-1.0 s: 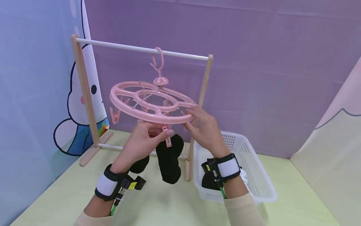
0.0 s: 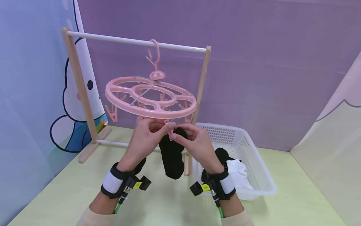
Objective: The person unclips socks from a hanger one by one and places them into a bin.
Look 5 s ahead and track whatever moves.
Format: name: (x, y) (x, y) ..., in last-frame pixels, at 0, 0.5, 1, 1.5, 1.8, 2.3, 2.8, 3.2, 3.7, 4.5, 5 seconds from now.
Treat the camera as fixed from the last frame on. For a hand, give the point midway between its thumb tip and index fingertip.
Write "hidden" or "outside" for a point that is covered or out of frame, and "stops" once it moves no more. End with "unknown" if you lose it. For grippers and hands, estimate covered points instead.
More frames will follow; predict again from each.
black sock: (172, 155) (173, 156) (180, 162) (214, 145) (234, 141) (239, 159) (235, 168) (234, 171) (232, 171) hidden hidden
right hand: (171, 131) (170, 136) (175, 147) (217, 126) (235, 125) (236, 142) (235, 153) (230, 155) (205, 134) (145, 115) (148, 116)

